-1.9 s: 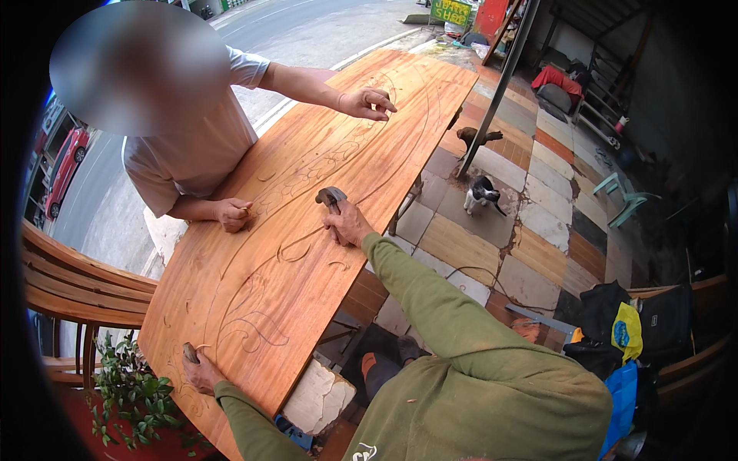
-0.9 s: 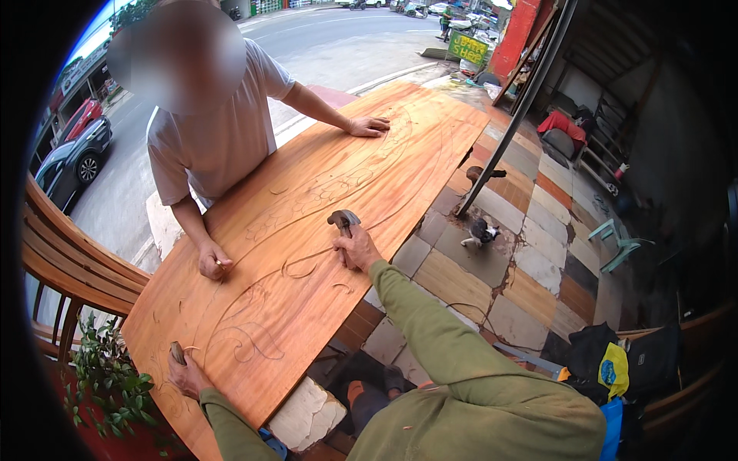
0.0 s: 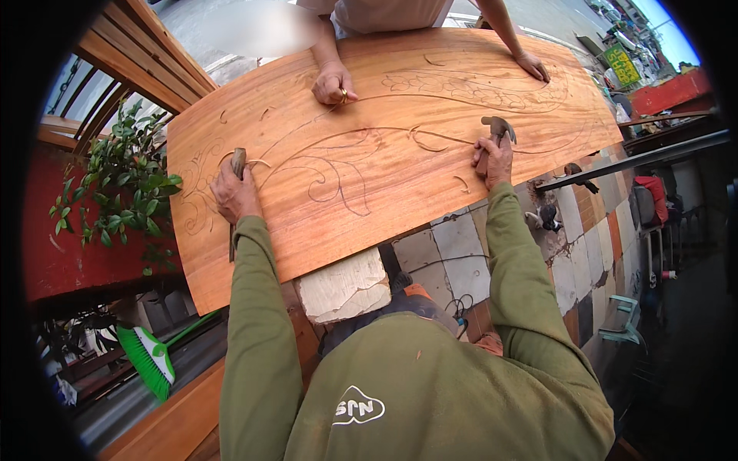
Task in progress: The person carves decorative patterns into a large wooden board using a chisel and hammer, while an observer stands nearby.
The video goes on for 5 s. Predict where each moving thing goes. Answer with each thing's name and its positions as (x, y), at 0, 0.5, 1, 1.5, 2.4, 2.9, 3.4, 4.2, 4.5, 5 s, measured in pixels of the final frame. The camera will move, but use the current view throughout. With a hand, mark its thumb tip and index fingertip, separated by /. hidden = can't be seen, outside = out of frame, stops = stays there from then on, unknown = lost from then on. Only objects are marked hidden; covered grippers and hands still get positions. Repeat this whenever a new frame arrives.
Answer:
claw hammer: (495, 137) (491, 136) (485, 137) (482, 138) (489, 139) (487, 138) (483, 140) (484, 141) (484, 140) (505, 126)
wooden-handled chisel: (236, 184) (235, 186) (262, 251) (294, 348) (310, 234) (309, 224) (307, 228) (316, 212) (398, 140) (412, 89)
left hand: (247, 167)/(231, 159) (244, 171)/(230, 164) (271, 247)/(254, 241) (299, 338)/(283, 343) (321, 220)/(301, 212) (325, 208)/(301, 197) (323, 212)/(302, 209) (332, 203)/(310, 198) (425, 132)/(401, 123) (445, 86)/(422, 81)
right hand: (482, 138)/(487, 133) (478, 136)/(482, 131) (472, 138)/(474, 136) (468, 140)/(471, 139) (476, 140)/(477, 134) (473, 142)/(473, 135) (469, 146)/(471, 143) (474, 142)/(475, 140) (475, 143)/(475, 133) (492, 130)/(499, 111)

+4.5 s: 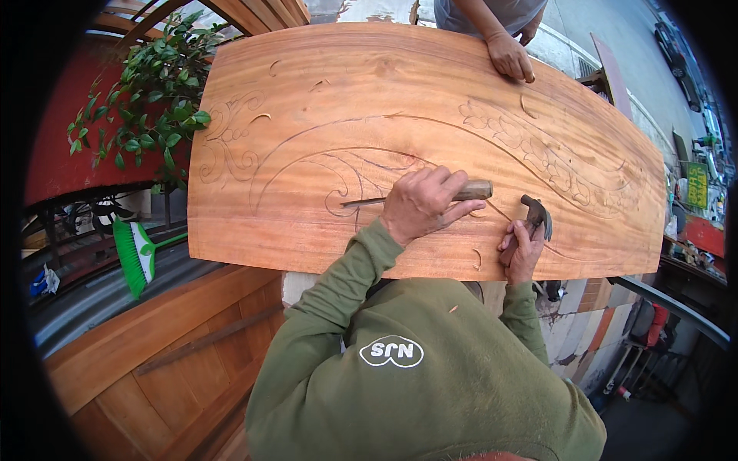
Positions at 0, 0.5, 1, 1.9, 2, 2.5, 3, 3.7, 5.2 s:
claw hammer: (530, 224) (559, 222) (553, 142) (572, 128) (571, 137) (524, 129) (544, 131) (526, 126) (576, 120)
wooden-handled chisel: (444, 194) (493, 133) (471, 108) (465, 107) (468, 107) (465, 111) (463, 111) (462, 110) (450, 108)
left hand: (475, 201)/(457, 178) (527, 153)/(508, 131) (507, 118)/(487, 101) (506, 117)/(482, 102) (507, 118)/(484, 102) (504, 123)/(481, 107) (503, 123)/(481, 109) (502, 122)/(480, 107) (492, 118)/(470, 103)
right hand: (520, 222)/(527, 210) (544, 219)/(564, 202) (535, 136)/(554, 120) (559, 116)/(570, 114) (545, 120)/(561, 112) (503, 133)/(528, 107) (523, 130)/(532, 120) (504, 127)/(525, 103) (556, 111)/(567, 104)

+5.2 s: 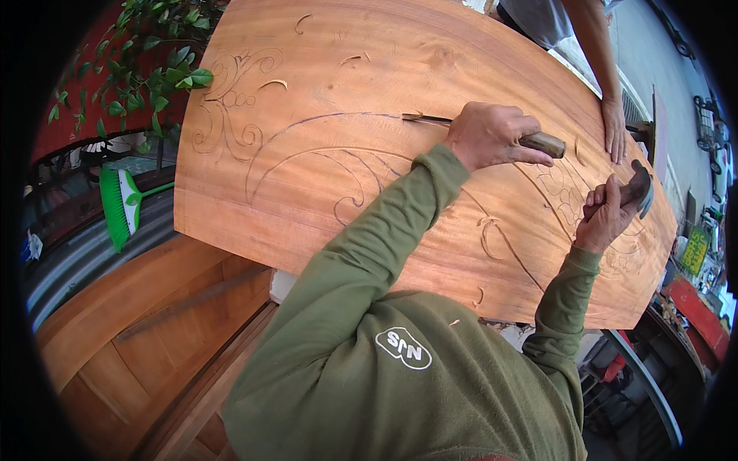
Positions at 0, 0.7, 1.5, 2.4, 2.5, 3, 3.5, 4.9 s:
claw hammer: (626, 194) (574, 174) (558, 169) (583, 170) (628, 187) (597, 179) (550, 152) (616, 156)
wooden-handled chisel: (505, 134) (499, 130) (495, 129) (490, 123) (490, 123) (490, 124) (482, 117) (467, 109)
left hand: (548, 166)/(528, 136) (545, 163)/(521, 131) (540, 164)/(520, 131) (534, 151)/(510, 120) (535, 154)/(510, 122) (533, 156)/(510, 124) (529, 148)/(501, 118) (517, 135)/(486, 103)
right hand: (611, 177)/(624, 172) (552, 168)/(579, 146) (548, 164)/(577, 147) (561, 164)/(578, 148) (601, 161)/(617, 159) (582, 158)/(604, 150) (541, 152)/(574, 132) (586, 140)/(598, 136)

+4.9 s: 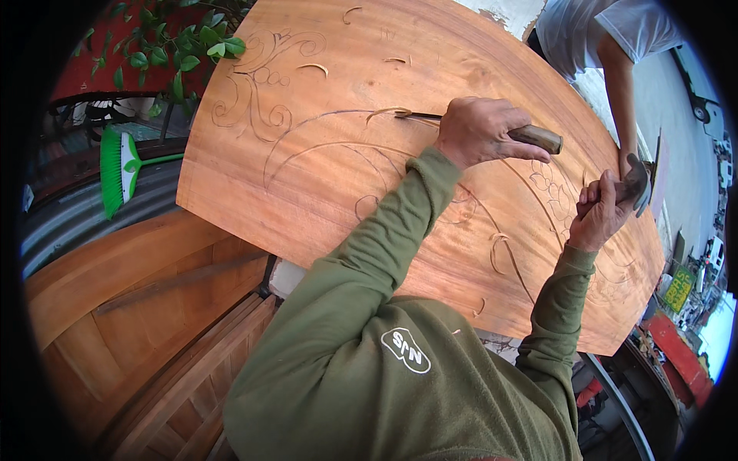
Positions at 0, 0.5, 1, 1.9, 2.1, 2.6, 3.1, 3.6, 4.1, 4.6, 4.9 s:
claw hammer: (623, 192) (627, 202) (556, 158) (561, 158) (627, 173) (610, 178) (539, 151) (540, 162) (539, 281) (539, 270) (537, 270)
wooden-handled chisel: (499, 129) (499, 128) (498, 124) (484, 116) (483, 115) (481, 118) (478, 117) (468, 116) (175, 3) (229, 141) (231, 131)
left hand: (541, 161)/(518, 127) (541, 160)/(515, 127) (539, 155)/(507, 124) (528, 141)/(504, 109) (529, 143)/(502, 111) (528, 147)/(499, 117) (525, 146)/(495, 114) (514, 145)/(485, 115) outside (247, 128)/(230, 113) (245, 123)/(227, 111)
right hand: (599, 175)/(609, 172) (603, 171)/(620, 167) (566, 158)/(593, 147) (541, 153)/(562, 143) (602, 153)/(611, 157) (579, 149)/(593, 144) (562, 151)/(572, 153) (514, 168)/(545, 142) (526, 272)/(533, 270) (522, 262)/(524, 265) (524, 260)/(524, 264)

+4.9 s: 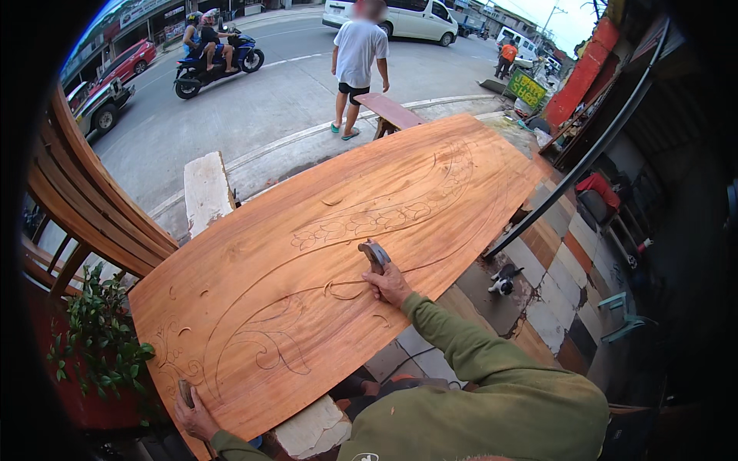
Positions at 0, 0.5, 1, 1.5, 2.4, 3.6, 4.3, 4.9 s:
claw hammer: (376, 264) (377, 267) (382, 271) (387, 270) (392, 279) (404, 275) (393, 304) (357, 361)
wooden-handled chisel: (189, 402) (182, 391) (186, 388) (196, 396) (194, 401) (208, 403) (193, 292) (234, 284)
left hand: (190, 391)/(177, 393) (185, 381)/(173, 383) (189, 380)/(176, 382) (202, 387)/(186, 383) (199, 393)/(185, 386) (217, 395)/(202, 384) (194, 268)/(206, 268) (244, 243)/(257, 254)
right hand: (362, 273)/(369, 274) (362, 277)/(372, 253) (366, 280)/(378, 255) (373, 276)/(385, 255) (375, 284)/(396, 260) (386, 274)/(398, 269) (375, 303)/(386, 293) (336, 364)/(361, 336)

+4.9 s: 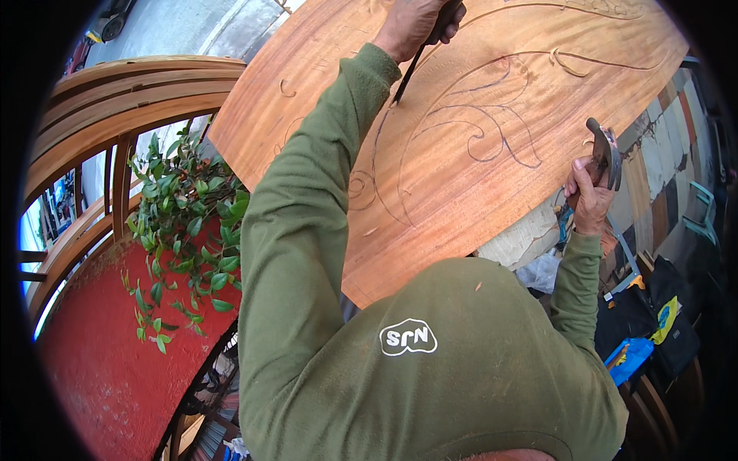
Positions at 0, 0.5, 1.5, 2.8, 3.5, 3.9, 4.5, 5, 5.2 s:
claw hammer: (600, 163) (593, 139) (503, 14) hidden hidden hidden hidden hidden outside
wooden-handled chisel: (429, 37) (432, 42) (424, 46) (414, 45) (419, 43) (421, 45) (410, 48) (408, 51) (403, 52)
left hand: outside outside/(468, 6) outside/(452, 5) outside/(440, 5) outside/(449, 8) outside/(446, 9) outside/(439, 10) (421, 1)/(429, 11) (429, 4)/(437, 13)
right hand: (576, 162)/(600, 130) (568, 138)/(572, 135) (488, 10)/outside (498, 7)/outside outside outside outside outside outside

